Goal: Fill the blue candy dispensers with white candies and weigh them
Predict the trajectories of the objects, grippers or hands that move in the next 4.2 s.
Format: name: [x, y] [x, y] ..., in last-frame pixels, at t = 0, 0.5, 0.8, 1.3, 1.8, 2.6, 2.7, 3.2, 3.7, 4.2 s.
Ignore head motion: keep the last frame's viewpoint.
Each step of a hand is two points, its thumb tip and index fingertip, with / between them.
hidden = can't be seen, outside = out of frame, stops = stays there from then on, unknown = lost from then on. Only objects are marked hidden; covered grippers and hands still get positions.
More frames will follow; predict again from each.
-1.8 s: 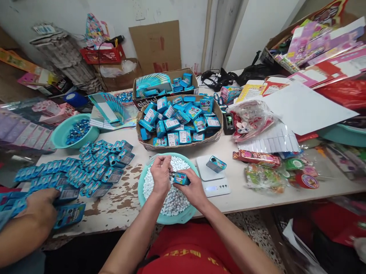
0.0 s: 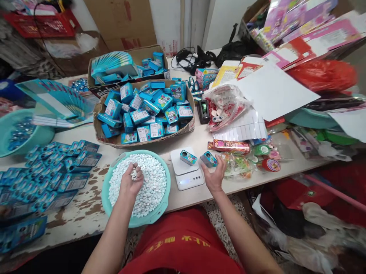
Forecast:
blue candy dispenser: [188, 158] [173, 169] [157, 173] [153, 175] [185, 158] stops
left hand: [133, 162]/[135, 164] [136, 149]/[144, 162] [135, 151]/[142, 161] [127, 152]/[133, 161] [132, 166]/[136, 168] [150, 157]/[151, 158] [153, 156]/[154, 158] [167, 155]/[168, 156] [147, 168]/[147, 167] [143, 178]/[144, 175]
right hand: [201, 161]/[212, 153] [170, 172]/[172, 164] [155, 177]/[155, 169] [151, 179]/[151, 170] [182, 161]/[184, 155] [222, 185]/[223, 181] [223, 185]/[224, 181] [223, 186]/[223, 183] [211, 184]/[211, 182] [208, 185]/[208, 183]

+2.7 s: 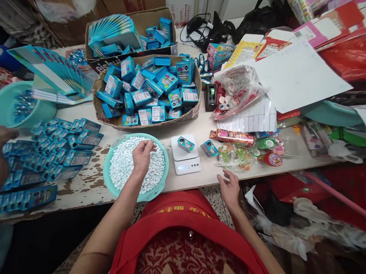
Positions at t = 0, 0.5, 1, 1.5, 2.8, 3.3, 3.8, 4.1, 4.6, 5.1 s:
blue candy dispenser: [209, 148] [209, 148] [209, 148] [209, 148] [209, 148] [211, 150] [191, 155] [185, 149] [161, 166] [144, 171]
blue candy dispenser: [185, 144] [185, 144] [185, 144] [185, 144] [185, 144] [170, 138] [96, 142] [93, 144] stops
left hand: [152, 142]/[153, 144] [167, 141]/[168, 142] [146, 153]/[147, 152] [142, 161]/[143, 159] [176, 138]/[184, 135] [168, 143]/[165, 135] [98, 146]/[87, 142] [146, 154]/[144, 149] [125, 150]/[126, 158] [108, 150]/[120, 160]
right hand: [219, 175]/[222, 171] [220, 176]/[220, 174] [208, 173]/[208, 171] [205, 174]/[206, 172] [223, 178]/[221, 175] [207, 147]/[212, 144] [187, 156]/[193, 150] [181, 149]/[187, 144] [155, 170]/[158, 162] [142, 172]/[140, 166]

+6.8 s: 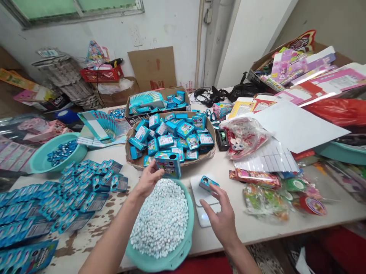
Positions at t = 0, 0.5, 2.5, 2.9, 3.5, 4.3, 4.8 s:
blue candy dispenser: [168, 164] [212, 243] hidden [168, 213] [163, 214] [187, 227] [169, 214]
left hand: [165, 167]/[165, 159] [157, 196]/[158, 189] [143, 197]/[146, 192] [143, 192]/[150, 195] [142, 191]/[150, 190] [173, 196]/[169, 194] [148, 191]/[150, 194]
right hand: [205, 198]/[210, 183] [208, 245]/[214, 226] unknown

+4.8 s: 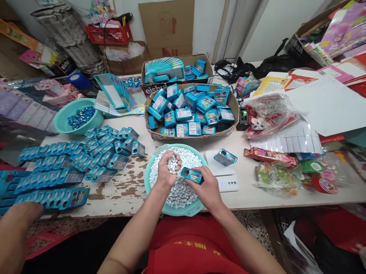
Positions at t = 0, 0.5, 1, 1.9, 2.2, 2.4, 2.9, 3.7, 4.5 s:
blue candy dispenser: [192, 175] [188, 171] [189, 170] [241, 189] [260, 194] [261, 196] [264, 202] [257, 207] [260, 202]
left hand: [175, 153]/[175, 156] [175, 145]/[176, 154] [181, 143]/[181, 153] [202, 154]/[198, 157] [222, 150]/[224, 151] [222, 150]/[226, 152] [214, 140]/[210, 143] [220, 152]/[220, 153] [224, 154]/[221, 155]
right hand: [187, 178]/[190, 170] [182, 174]/[185, 166] [183, 172]/[186, 163] [238, 190]/[241, 183] [258, 192]/[261, 189] [259, 193]/[262, 191] [261, 199]/[265, 197] [255, 203]/[258, 201] [257, 196]/[259, 194]

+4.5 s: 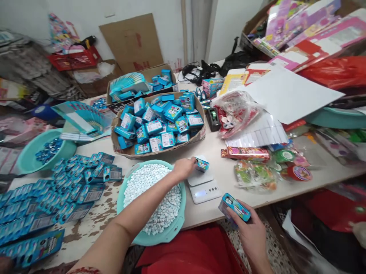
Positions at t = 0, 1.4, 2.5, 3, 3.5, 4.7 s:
blue candy dispenser: [200, 164] [104, 189] stops
blue candy dispenser: [235, 209] [195, 165] stops
blue candy dispenser: hidden [189, 125] [159, 202] [152, 201] [154, 199] [154, 198]
left hand: [195, 164]/[194, 164] [140, 191]/[140, 185] [135, 180]/[138, 181] [133, 178]/[135, 184] [135, 174]/[137, 180] [121, 177]/[130, 177]
right hand: [228, 205]/[234, 201] [185, 130]/[187, 118] [154, 207]/[159, 195] [150, 203]/[149, 195] [149, 201]/[151, 192] [147, 207]/[154, 192]

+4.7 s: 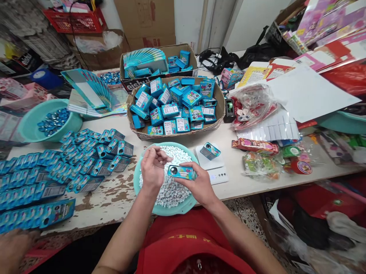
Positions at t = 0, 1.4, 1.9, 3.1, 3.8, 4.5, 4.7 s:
blue candy dispenser: [182, 172] [177, 174] [177, 170] [214, 188] [249, 190] [252, 197] [250, 197]
left hand: [155, 148]/[161, 150] [162, 153]/[162, 156] [164, 148]/[160, 152] [179, 158]/[177, 160] [206, 144]/[210, 145] [177, 158]/[174, 156] [173, 163]/[173, 161]
right hand: [176, 178]/[181, 167] [173, 177]/[174, 169] [170, 176]/[174, 166] [208, 194]/[212, 182] [245, 190]/[248, 185] [248, 196]/[252, 192] [246, 197]/[251, 193]

